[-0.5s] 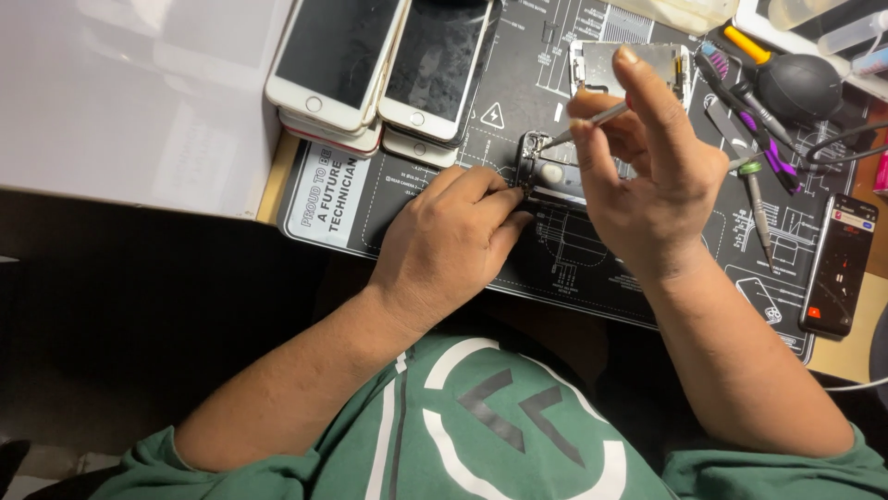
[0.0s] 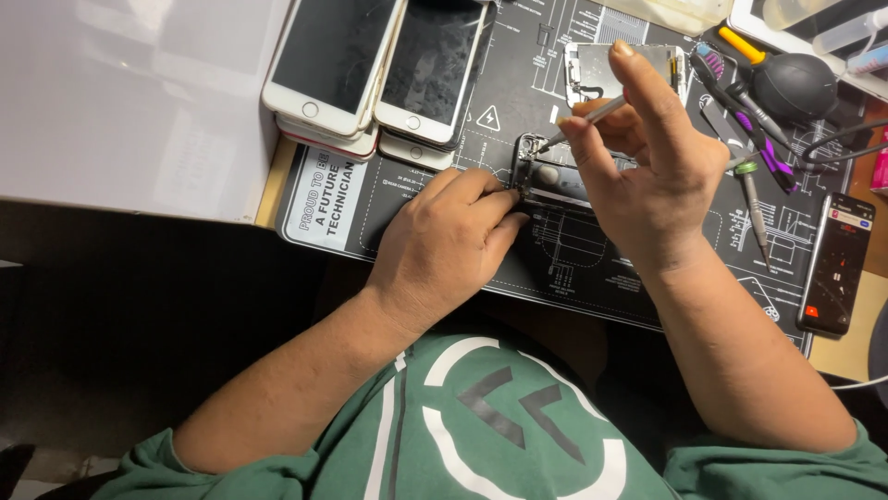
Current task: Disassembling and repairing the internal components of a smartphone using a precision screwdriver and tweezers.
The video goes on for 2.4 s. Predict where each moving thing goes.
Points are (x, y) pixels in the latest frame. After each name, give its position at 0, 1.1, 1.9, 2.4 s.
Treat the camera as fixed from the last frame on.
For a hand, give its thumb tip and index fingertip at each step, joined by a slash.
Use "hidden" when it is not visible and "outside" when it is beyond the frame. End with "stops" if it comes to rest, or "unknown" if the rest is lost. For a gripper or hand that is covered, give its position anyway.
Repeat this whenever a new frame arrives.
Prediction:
precision screwdriver with red cap: (586, 119) (625, 213) (615, 216) (619, 219)
left hand: (517, 215)/(512, 206) (524, 169)/(527, 160) (521, 155)/(509, 177) (518, 170)/(519, 170)
right hand: (567, 113)/(622, 57) (622, 212)/(616, 182) (614, 216)/(605, 192) (610, 211)/(608, 190)

